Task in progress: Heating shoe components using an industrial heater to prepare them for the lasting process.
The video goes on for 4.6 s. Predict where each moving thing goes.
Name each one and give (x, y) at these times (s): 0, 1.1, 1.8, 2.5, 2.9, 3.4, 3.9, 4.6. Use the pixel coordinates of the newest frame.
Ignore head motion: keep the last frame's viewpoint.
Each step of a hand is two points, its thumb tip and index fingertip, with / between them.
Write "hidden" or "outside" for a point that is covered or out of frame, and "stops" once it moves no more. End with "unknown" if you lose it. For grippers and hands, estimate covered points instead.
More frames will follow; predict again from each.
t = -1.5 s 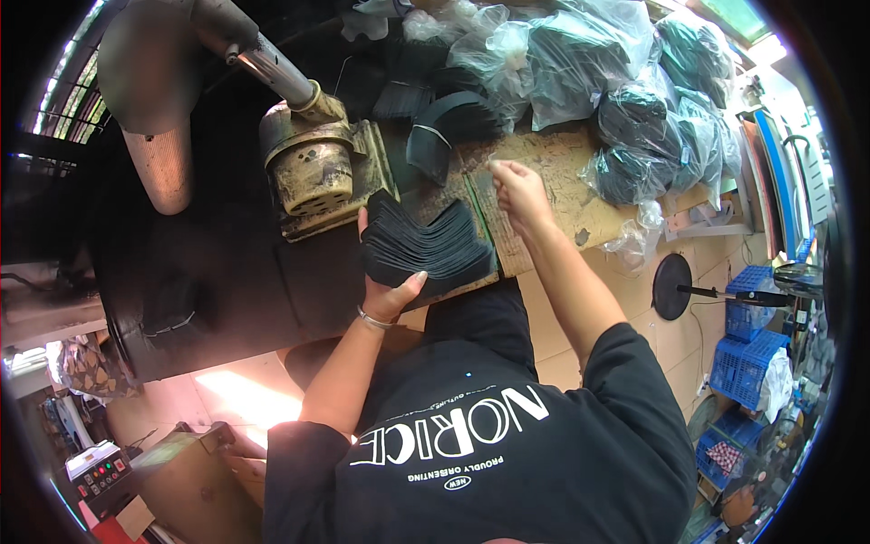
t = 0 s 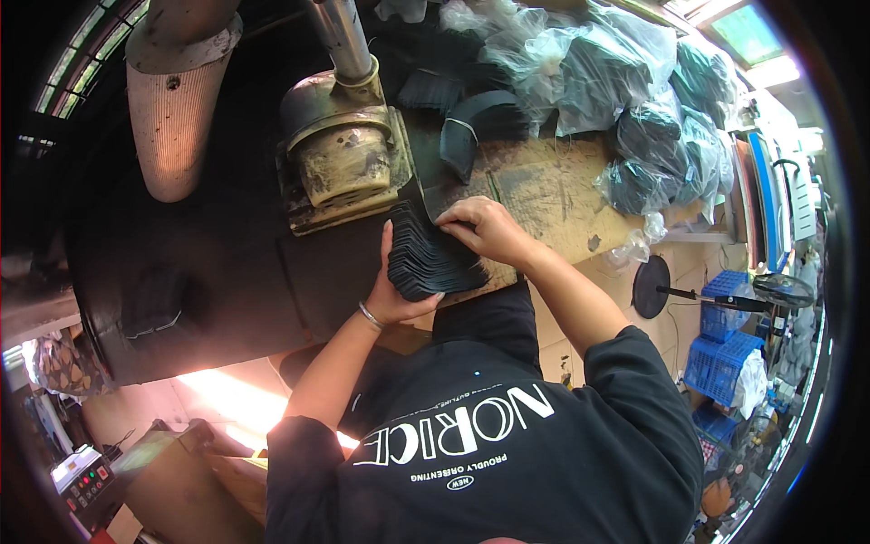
stack of curved black shoe components: (430, 265) (438, 270) (424, 264) (497, 175) (498, 181) (491, 199) (495, 205) (410, 245)
stack of curved black shoe components: (435, 243) (438, 241) (432, 241) (511, 149) stops
left hand: (436, 297)/(385, 222) (444, 303)/(395, 233) (443, 296)/(384, 225) (514, 202)/(473, 136) (509, 205)/(504, 176) (501, 225)/(495, 196) (503, 226)/(489, 196) (424, 272)/(408, 231)
right hand: (446, 231)/(442, 220) (448, 191)/(450, 187) (445, 242)/(431, 229) (524, 177)/(517, 149) (508, 222)/(518, 180) (510, 227)/(516, 193) (520, 228)/(521, 196) (427, 267)/(415, 217)

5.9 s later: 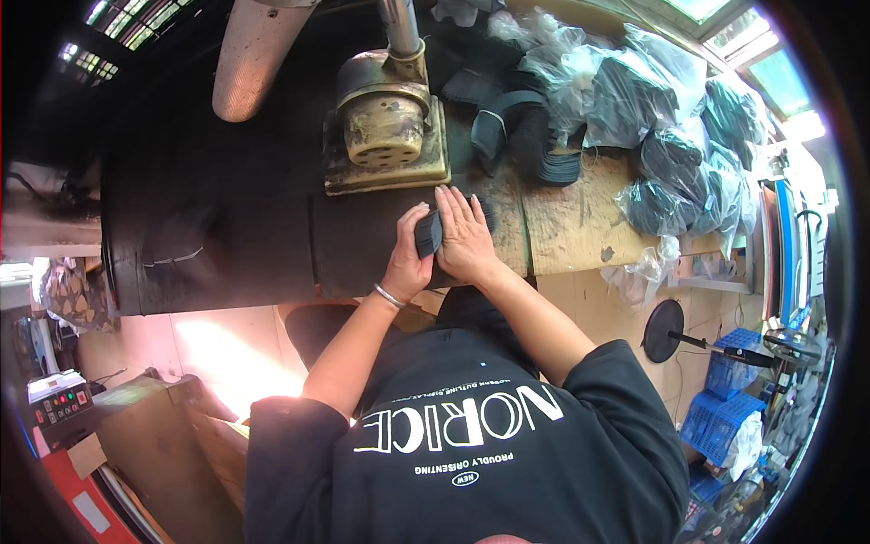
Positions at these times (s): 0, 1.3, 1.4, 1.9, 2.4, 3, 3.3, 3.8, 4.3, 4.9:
stack of curved black shoe components: (434, 228) (426, 197) (425, 196) (428, 194) (425, 202) (422, 199) (423, 197) (421, 196) (425, 224) (426, 210)
left hand: (428, 245)/(422, 205) (428, 222)/(401, 174) (426, 221)/(400, 173) (422, 217)/(401, 172) (397, 192)/(410, 179) (391, 178)/(410, 167) (406, 215)/(402, 166) (416, 215)/(405, 175) (421, 243)/(411, 204) (423, 235)/(417, 206)
right hand: (443, 236)/(441, 191) (438, 224)/(435, 179) (440, 223)/(436, 179) (443, 216)/(439, 171) (441, 220)/(433, 176) (429, 218)/(426, 174) (433, 215)/(431, 166) (432, 214)/(431, 166) (443, 248)/(440, 206) (440, 240)/(440, 195)

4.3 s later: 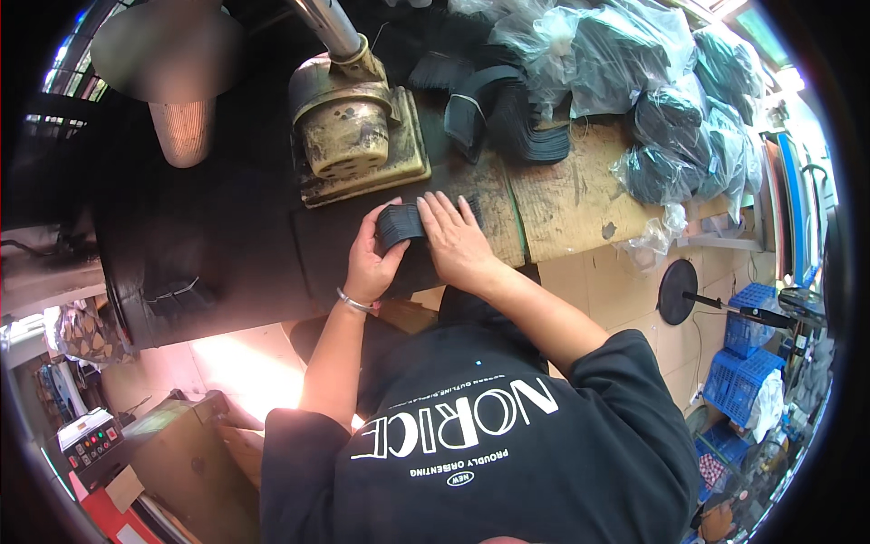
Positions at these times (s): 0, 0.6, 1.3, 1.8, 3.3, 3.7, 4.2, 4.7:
stack of curved black shoe components: (412, 223) (412, 208) (422, 213) (352, 253) (177, 143) (172, 157) (167, 174) (177, 183)
left hand: (410, 244)/(393, 205) (413, 234)/(402, 204) (422, 231)/(408, 208) (341, 278)/(312, 254) (200, 165)/(170, 170) (192, 179)/(163, 182) (184, 197)/(156, 199) (188, 213)/(162, 215)
right hand: (435, 244)/(425, 202) (431, 237)/(424, 191) (434, 248)/(439, 198) (429, 276)/(428, 224) unknown

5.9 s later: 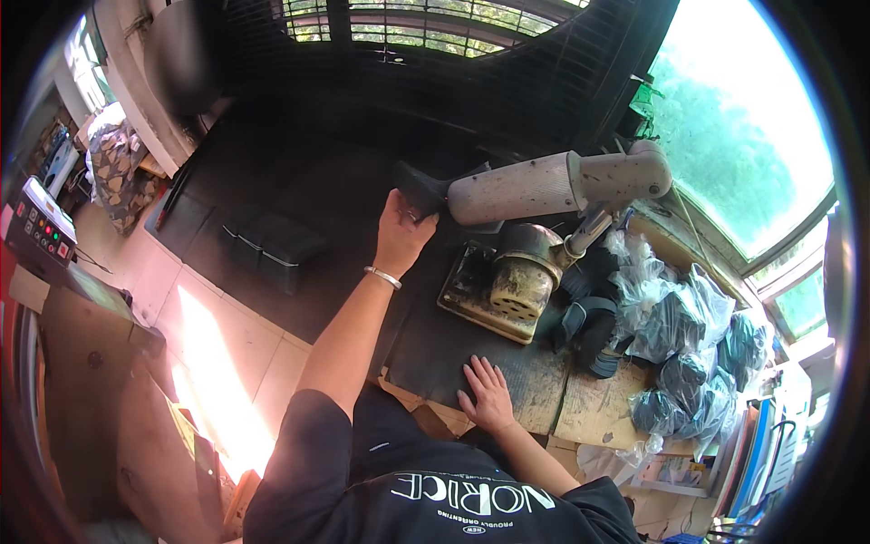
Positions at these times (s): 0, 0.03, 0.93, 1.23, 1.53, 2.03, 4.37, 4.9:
stack of curved black shoe components: (435, 194) (435, 195) (416, 213) (416, 218) (431, 209) (437, 204) (423, 226) (418, 227)
left hand: (435, 219)/(421, 193) (435, 219)/(421, 194) (400, 235)/(384, 210) (403, 237)/(388, 211) (425, 230)/(410, 208) (437, 229)/(425, 200) (407, 247)/(398, 216) (404, 245)/(395, 215)

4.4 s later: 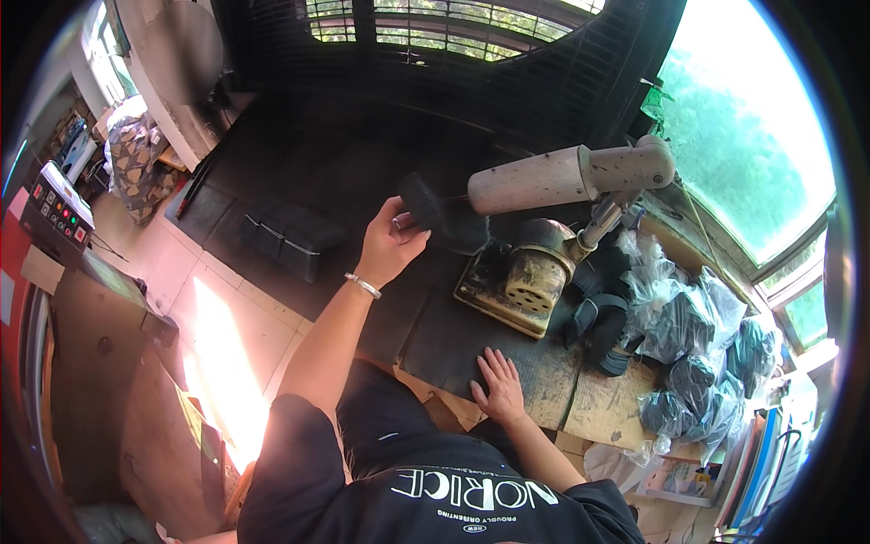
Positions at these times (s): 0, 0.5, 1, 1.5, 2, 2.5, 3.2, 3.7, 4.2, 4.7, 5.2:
stack of curved black shoe components: (443, 216) (439, 217) (436, 227) (448, 339) (435, 352) (448, 336) (448, 322) (448, 333) (452, 335) (440, 313) (443, 294)
left hand: (428, 235)/(420, 206) (425, 233)/(417, 205) (418, 243)/(409, 215) (434, 353)/(437, 324) (435, 373)/(438, 355) (433, 354)/(433, 345) (429, 340)/(424, 338) (437, 353)/(440, 333) (436, 352)/(438, 331) (425, 339)/(430, 311) (447, 320)/(451, 302)

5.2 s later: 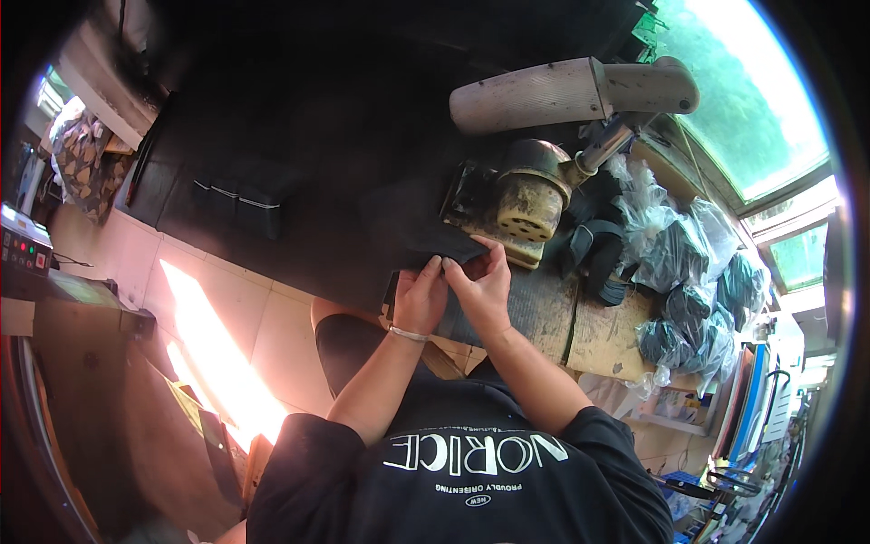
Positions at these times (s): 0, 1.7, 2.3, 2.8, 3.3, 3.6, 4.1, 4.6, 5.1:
stack of curved black shoe components: (426, 231) (467, 159) (462, 169) (456, 175) (453, 170) (453, 158) (449, 131) (448, 145) (442, 164)
left hand: (433, 261)/(435, 240) (465, 175)/(468, 159) (459, 196)/(463, 176) (452, 210)/(457, 186) (446, 203)/(449, 182) (449, 187)/(454, 168) (452, 155)/(455, 137) (450, 170)/(452, 153) (442, 195)/(443, 171)
right hand: (447, 264)/(467, 240) (464, 307)/(459, 295) stops

